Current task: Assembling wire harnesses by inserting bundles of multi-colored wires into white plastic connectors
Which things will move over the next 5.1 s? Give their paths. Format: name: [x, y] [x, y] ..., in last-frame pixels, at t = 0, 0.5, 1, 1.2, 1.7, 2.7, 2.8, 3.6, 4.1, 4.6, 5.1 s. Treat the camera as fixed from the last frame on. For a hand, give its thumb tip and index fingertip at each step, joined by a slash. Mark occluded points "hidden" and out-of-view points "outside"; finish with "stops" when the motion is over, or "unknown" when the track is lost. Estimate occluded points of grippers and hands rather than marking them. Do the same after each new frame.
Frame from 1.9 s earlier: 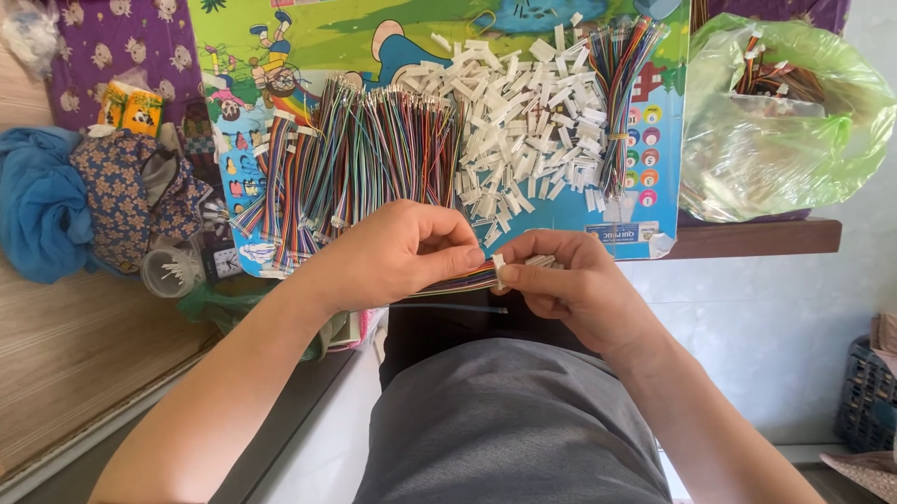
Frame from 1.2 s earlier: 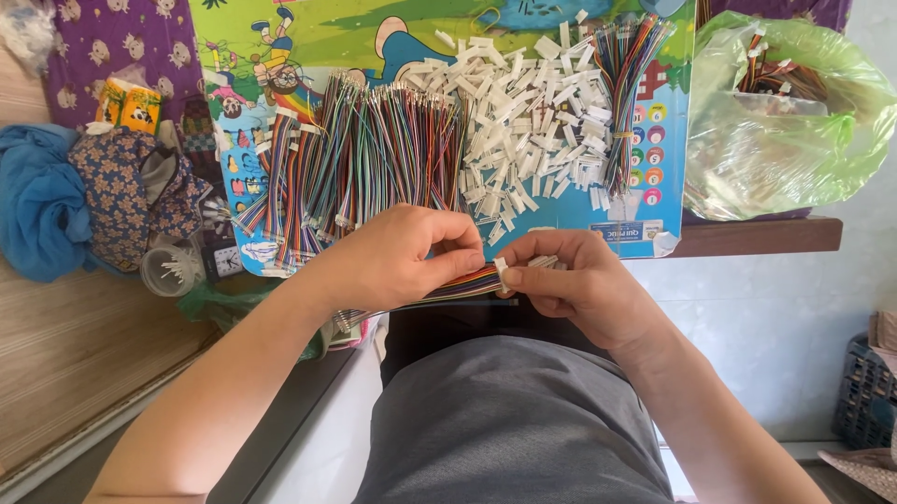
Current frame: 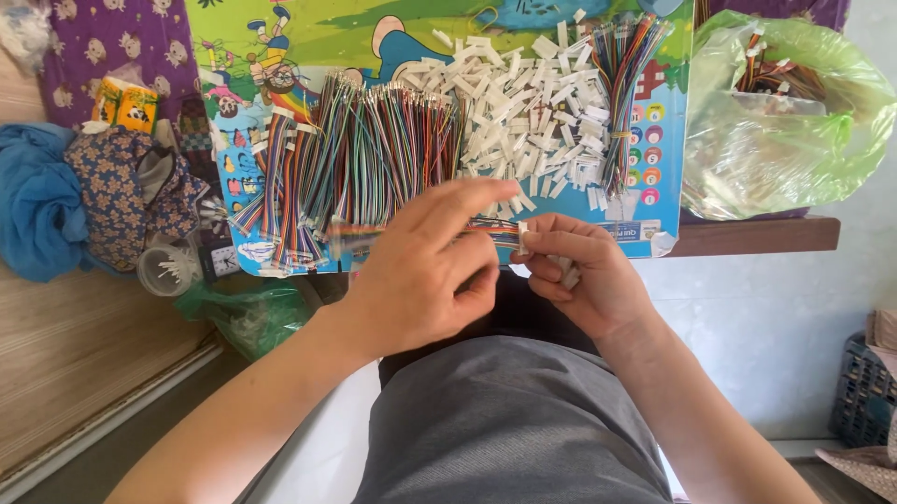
multi-colored wire bundle: [421, 241] [418, 247] [417, 240] [420, 237] [395, 261] hidden hidden hidden hidden hidden hidden
white plastic connector: [523, 238] [517, 242] [514, 240] [510, 240] [447, 206] hidden hidden hidden hidden hidden hidden
multi-colored wire bundle: hidden hidden hidden hidden hidden hidden hidden [458, 168] [484, 153] [494, 193] [502, 244]
handful of white connectors: [566, 270] [566, 275] [552, 243] [547, 245] hidden hidden hidden hidden hidden hidden hidden
left hand: [491, 253]/[480, 259] [486, 246]/[476, 254] [483, 250]/[473, 261] [482, 249]/[473, 259] [422, 248]/[426, 242] [433, 233]/[400, 228] [432, 238]/[403, 235] [462, 220]/[453, 213] [480, 226]/[499, 219] [513, 193]/[524, 201] [527, 172]/[540, 173]
right hand: [527, 237]/[532, 240] [521, 243]/[524, 244] [515, 244]/[517, 239] [513, 245]/[514, 240] [508, 224]/[500, 219] [515, 157]/[495, 179] [584, 122]/[557, 137] [476, 197]/[462, 238] [461, 236]/[462, 262] [484, 277]/[492, 318] [497, 334]/[492, 355]

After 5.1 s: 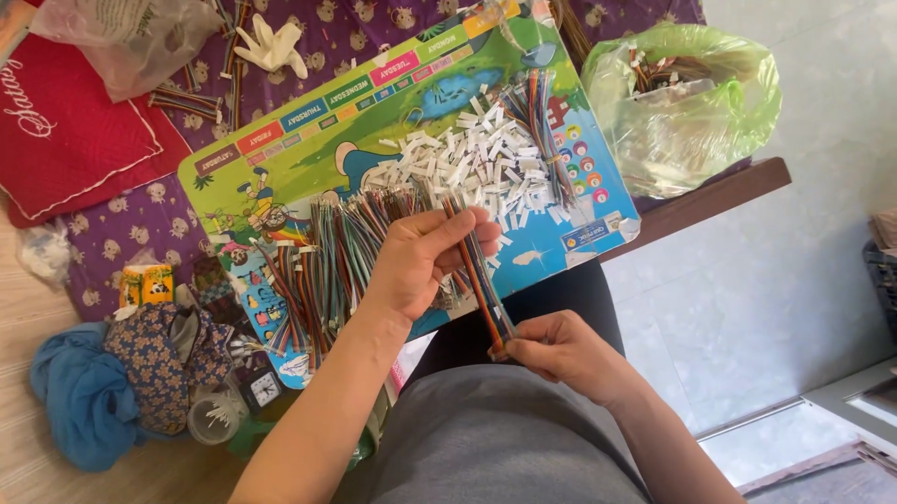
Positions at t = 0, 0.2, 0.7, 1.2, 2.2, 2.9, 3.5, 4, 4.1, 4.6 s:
multi-colored wire bundle: [478, 277] [479, 289] [461, 355] [467, 353] [479, 310] [493, 299] [480, 298] [456, 347] [455, 351] [458, 336]
white plastic connector: hidden hidden hidden hidden hidden hidden [529, 270] [510, 298] [509, 304] [517, 315]
left hand: [472, 217]/[484, 214] [498, 240]/[505, 240] [502, 317]/[505, 314] [505, 317]/[509, 320] [518, 292]/[521, 305] [514, 287]/[517, 302] [499, 291]/[501, 307] [504, 318]/[505, 333] [506, 325]/[506, 340] [511, 339]/[508, 352]
right hand: [505, 352]/[507, 371] [519, 307]/[508, 326] [490, 271]/[482, 284] [502, 260]/[507, 296] [501, 253]/[498, 267] [530, 251]/[517, 292] [530, 283]/[517, 258] [516, 305]/[498, 294] [515, 313]/[503, 290] [525, 325]/[509, 313]

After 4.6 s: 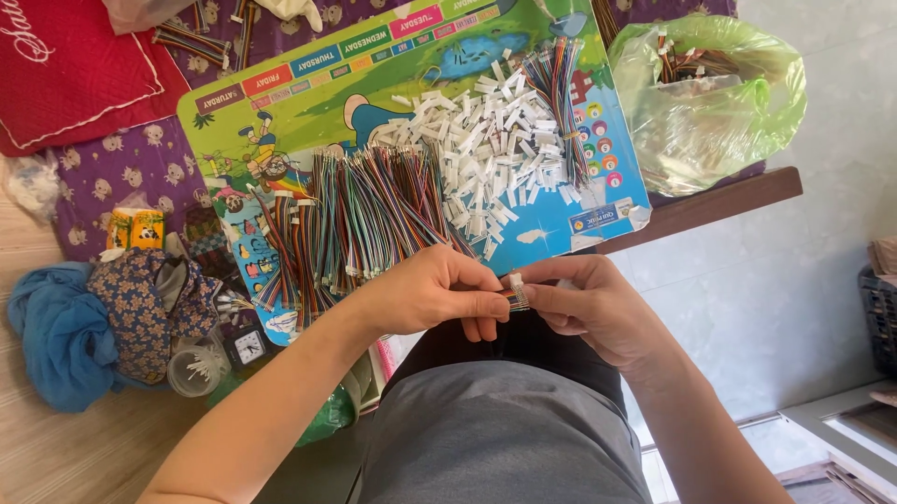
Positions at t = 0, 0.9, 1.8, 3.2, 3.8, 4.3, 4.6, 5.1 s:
multi-colored wire bundle: [455, 301] [430, 313] [431, 286] [442, 276] [440, 275] [425, 278] stops
white plastic connector: [517, 288] [519, 291] [507, 280] [512, 271] [510, 271] [506, 284] [504, 285] [506, 272]
left hand: [510, 309]/[505, 322] [500, 308]/[496, 321] [489, 289]/[481, 304] [492, 273]/[495, 290] [492, 272]/[494, 292] [490, 282]/[486, 306] [491, 283]/[487, 309] [490, 273]/[481, 288]
right hand: [524, 299]/[509, 286] [531, 298]/[514, 279] [511, 285]/[502, 271] [516, 279]/[511, 269] [509, 278]/[506, 271] [503, 288]/[502, 279] [504, 289]/[501, 279] [503, 277]/[500, 264]

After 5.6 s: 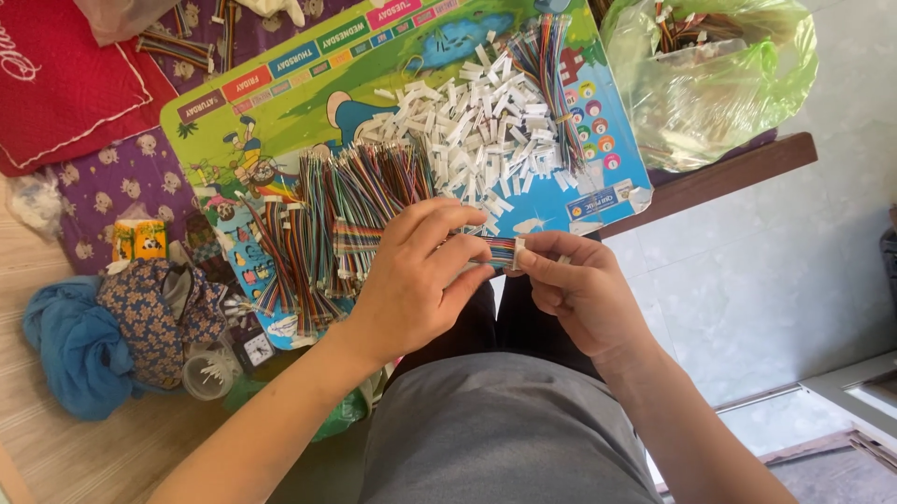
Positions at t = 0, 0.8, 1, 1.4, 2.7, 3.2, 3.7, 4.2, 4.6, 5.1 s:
multi-colored wire bundle: [425, 249] [390, 283] [290, 263] [269, 261] hidden hidden hidden hidden hidden hidden
white plastic connector: [519, 253] [447, 248] [285, 206] hidden hidden hidden hidden hidden hidden hidden
multi-colored wire bundle: hidden hidden hidden [416, 210] [478, 163] [457, 206] [461, 236] [490, 309] [487, 320] [485, 339]
left hand: [498, 263]/[485, 252] [425, 262]/[421, 267] [288, 218]/[285, 221] [344, 235]/[341, 224] [503, 244]/[505, 235] [479, 197]/[488, 188] [446, 168]/[462, 162] [524, 270]/[531, 268] [527, 280]/[529, 287] [533, 286]/[530, 294]
right hand: [522, 258]/[515, 250] [488, 254]/[483, 259] [472, 253]/[474, 257] [429, 247]/[441, 233] [490, 261]/[480, 270] [492, 284]/[497, 299] [491, 315]/[481, 319] [518, 228]/[506, 249] [525, 229]/[513, 254] [497, 243]/[496, 253]

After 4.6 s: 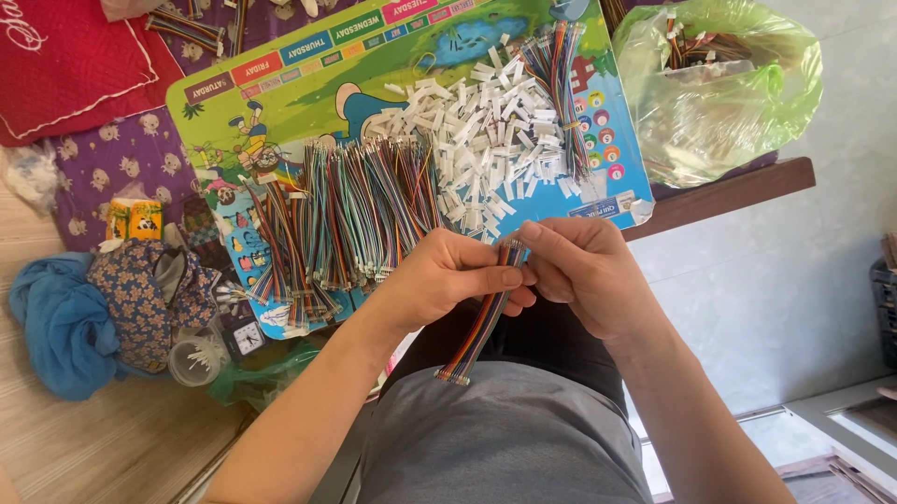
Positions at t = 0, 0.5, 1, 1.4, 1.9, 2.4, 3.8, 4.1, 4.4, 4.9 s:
multi-colored wire bundle: [484, 318] [480, 337] [486, 298] [499, 267] [490, 253] [476, 277] [435, 295] stops
white plastic connector: hidden hidden hidden hidden [542, 250] [529, 256] [523, 275] [522, 278] [522, 279] [515, 282]
handful of white connectors: hidden hidden hidden hidden [549, 275] [560, 287] [582, 307] [582, 309] [581, 310] [573, 314]
left hand: [526, 281]/[527, 287] [531, 286]/[528, 294] [529, 264]/[530, 276] [521, 258]/[524, 269] [509, 248]/[513, 256] [520, 270]/[526, 271] [508, 293]/[508, 300] [506, 295]/[506, 303] [504, 292]/[506, 301] [496, 291]/[499, 300]
right hand: [526, 229]/[513, 254] [498, 241]/[496, 252] [518, 219]/[504, 231] [542, 216]/[523, 279] [551, 248]/[519, 209] [535, 239]/[525, 235] [532, 285]/[518, 259] [534, 289]/[523, 261] [534, 289]/[521, 264] [522, 288]/[512, 269]

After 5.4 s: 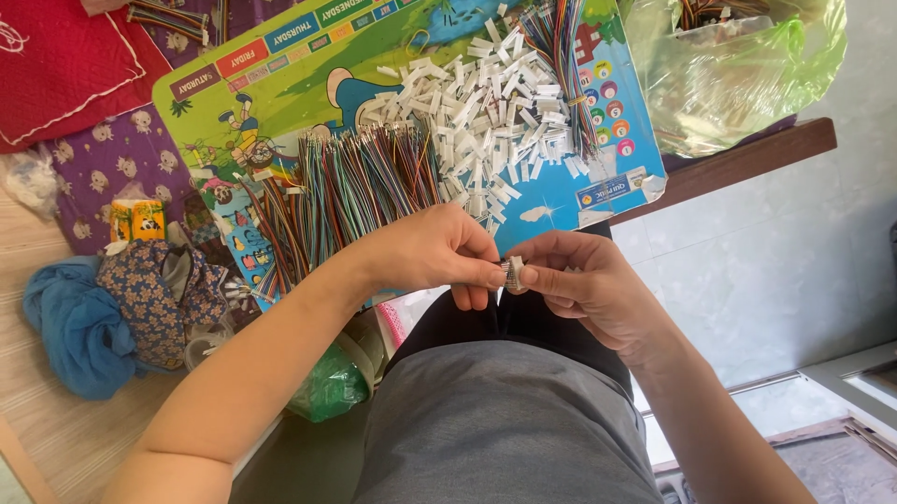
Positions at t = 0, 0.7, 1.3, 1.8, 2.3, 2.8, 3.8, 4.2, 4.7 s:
multi-colored wire bundle: [435, 283] [444, 274] [449, 278] [451, 273] [441, 284] [428, 297] [435, 285] [444, 295] [430, 287]
left hand: [498, 282]/[502, 292] [493, 265]/[498, 280] [506, 255]/[506, 264] [501, 250]/[500, 265] [491, 259]/[493, 275] [492, 286]/[490, 311] [491, 277]/[484, 292] [488, 268]/[490, 280] [496, 271]/[484, 280]

